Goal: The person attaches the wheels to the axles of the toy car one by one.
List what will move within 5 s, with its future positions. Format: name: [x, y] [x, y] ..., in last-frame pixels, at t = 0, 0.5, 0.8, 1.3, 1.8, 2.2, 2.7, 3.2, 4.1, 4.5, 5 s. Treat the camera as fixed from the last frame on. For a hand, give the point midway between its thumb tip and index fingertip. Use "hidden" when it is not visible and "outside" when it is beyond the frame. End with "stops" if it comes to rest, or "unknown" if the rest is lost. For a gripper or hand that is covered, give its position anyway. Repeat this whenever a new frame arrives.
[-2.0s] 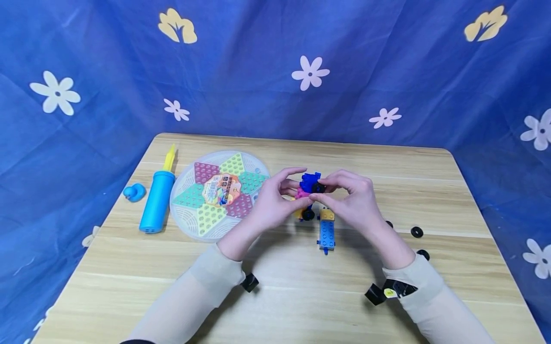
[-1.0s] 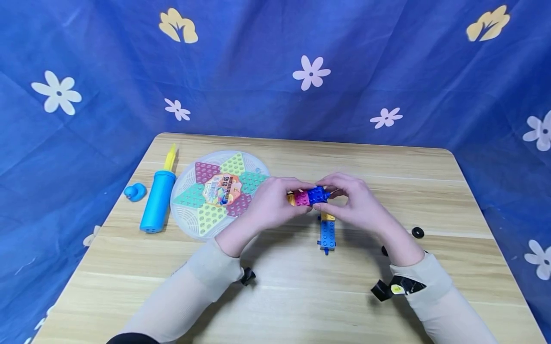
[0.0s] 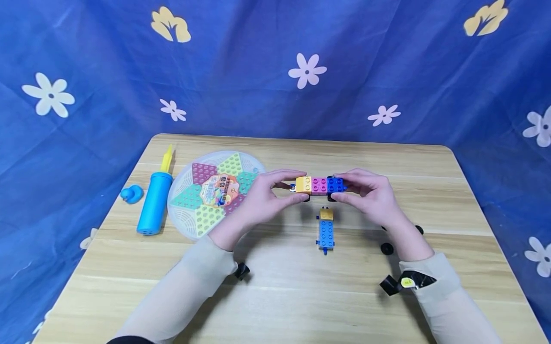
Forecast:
yellow, pink and dark blue toy car: [319, 187] [322, 172] [322, 165] stops
light blue and yellow toy car: [326, 230] [326, 230] [326, 230] [326, 230] [326, 230] [326, 230] [326, 230] [326, 230] [326, 221] [320, 212] [317, 207]
black toy wheel: [387, 248] [387, 248] [387, 248] [387, 248] [387, 248] [387, 248] [387, 248] [387, 248] [386, 246] [380, 236] [365, 218]
left hand: [292, 185] [296, 169] [298, 163] [298, 158] [297, 158] [290, 157] [305, 196] [312, 227] [316, 223] [310, 217] [306, 214]
right hand: [321, 188] [322, 171] [322, 164] [320, 160] [320, 160] [332, 161] [345, 182] [361, 219] [366, 249] [363, 239] [350, 222]

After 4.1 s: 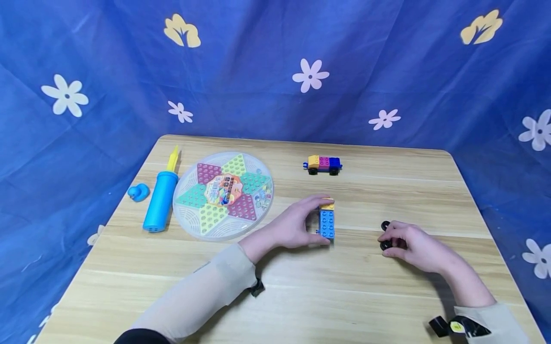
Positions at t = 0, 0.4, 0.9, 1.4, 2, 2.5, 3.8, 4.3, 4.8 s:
light blue and yellow toy car: [327, 220] [322, 211] [319, 206] [319, 201] [319, 197] [317, 197] [313, 196] [313, 194] [314, 191]
black toy wheel: [386, 246] [380, 235] [365, 217] [351, 206] [337, 207] [332, 209] [326, 207] [325, 205] [329, 203]
left hand: [318, 222] [312, 216] [308, 212] [310, 207] [308, 204] [306, 205] [302, 203] [301, 201] [303, 194]
right hand: [366, 248] [364, 238] [351, 220] [338, 211] [323, 210] [319, 213] [313, 208] stops

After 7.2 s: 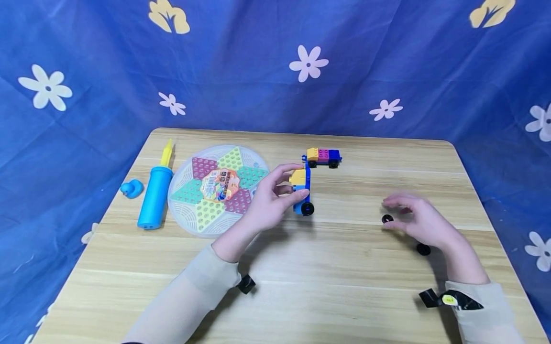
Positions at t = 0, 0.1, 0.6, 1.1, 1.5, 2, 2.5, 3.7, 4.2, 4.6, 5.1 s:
light blue and yellow toy car: [301, 190] [301, 190] [301, 191] [305, 193] [309, 193] [312, 196] [313, 198] [310, 205] [313, 202] [311, 198] [308, 196]
black toy wheel: [307, 208] [307, 209] [307, 210] [311, 211] [315, 213] [317, 215] [318, 217] [315, 224] [319, 221] [314, 220] [304, 215]
black toy wheel: [387, 220] [387, 220] [388, 219] [382, 204] [369, 196] [340, 193] [325, 190] [320, 195] [322, 192] [325, 195] [323, 203]
left hand: [292, 179] [292, 179] [292, 180] [296, 181] [299, 183] [302, 185] [303, 187] [301, 190] [302, 190] [300, 190] [301, 195]
right hand: [370, 216] [371, 218] [371, 218] [365, 204] [350, 198] [321, 193] [307, 190] [301, 196] [305, 193] [308, 196] [312, 197]

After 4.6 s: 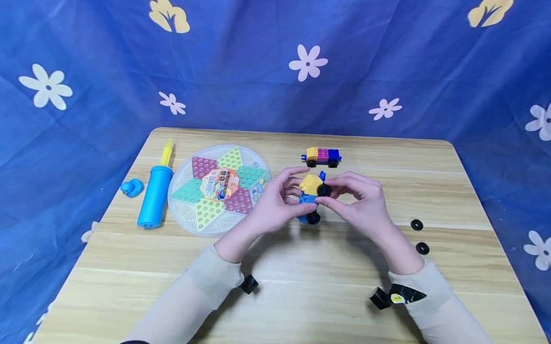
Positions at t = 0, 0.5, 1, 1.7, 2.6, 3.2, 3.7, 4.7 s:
light blue and yellow toy car: [311, 197] [308, 194] [307, 198] [311, 196] [311, 184] [303, 186] [296, 187] [291, 186]
black toy wheel: [313, 218] [304, 213] hidden hidden hidden hidden [303, 169] [297, 167]
black toy wheel: [324, 191] [322, 200] hidden hidden hidden [313, 194] [305, 194] [301, 193]
left hand: [299, 188] [300, 193] [296, 198] [297, 198] [293, 172] [289, 174] [285, 177] [278, 176]
right hand: [308, 194] [312, 195] [305, 199] [304, 199] [304, 200] [315, 204] [355, 201] [400, 224]

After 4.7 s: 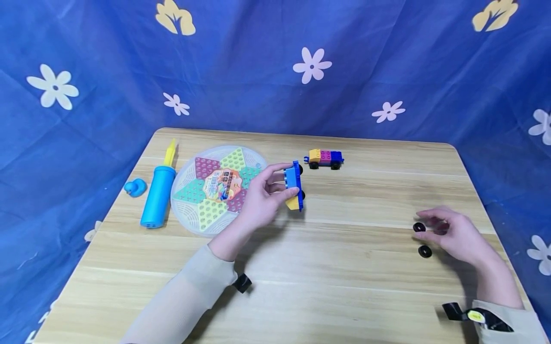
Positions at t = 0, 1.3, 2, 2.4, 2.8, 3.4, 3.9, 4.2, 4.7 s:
light blue and yellow toy car: [294, 187] [305, 192] [311, 196] [313, 195] [314, 194] [308, 191] [306, 191] [303, 192] [297, 194]
black toy wheel: [300, 169] [314, 175] [319, 176] [322, 176] [322, 175] [316, 173] [313, 174] [311, 175] [305, 177]
black toy wheel: [304, 195] [315, 203] [320, 205] hidden hidden hidden hidden hidden hidden
black toy wheel: [419, 227] [382, 208] [344, 205] [327, 212] [321, 211] [317, 208] [313, 206] [309, 208] [303, 210]
left hand: [281, 178] [293, 183] [299, 184] [302, 184] [301, 183] [298, 186] [294, 181] [291, 179] [286, 181]
right hand: [402, 226] [365, 212] [326, 209] [309, 216] [304, 216] [300, 213] [299, 211] [320, 210] [380, 222]

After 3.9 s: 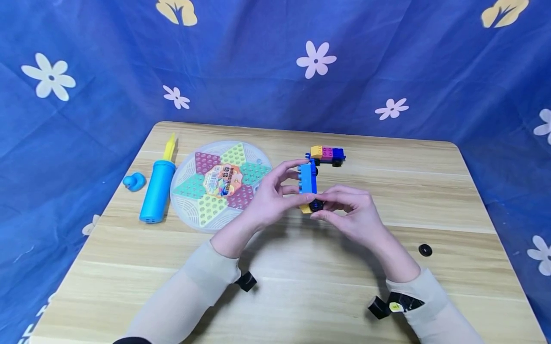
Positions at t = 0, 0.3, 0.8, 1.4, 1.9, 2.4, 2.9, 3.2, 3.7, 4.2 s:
light blue and yellow toy car: [308, 188] [305, 189] [299, 191] [299, 193] [301, 195] [302, 196] [305, 198] [307, 199] [311, 202] [313, 205]
black toy wheel: [316, 171] [314, 172] [308, 174] [308, 175] [310, 177] [312, 179] [315, 181] [318, 182] [322, 184] hidden
black toy wheel: [316, 204] [313, 206] [306, 207] [305, 209] [306, 212] [307, 214] [310, 217] [311, 218] [315, 220] [318, 223]
black toy wheel: [425, 250] [425, 250] [425, 250] [425, 248] [415, 246] [413, 242] [398, 220] [382, 209] [353, 197] [326, 193]
left hand: [296, 179] [294, 176] [288, 178] [287, 180] [289, 181] [291, 182] [293, 182] [296, 183] [301, 186] [304, 191]
right hand: [301, 209] [322, 208] [382, 220] [405, 249] [399, 241] [396, 243] [381, 223] [366, 212] [336, 202] [307, 195]

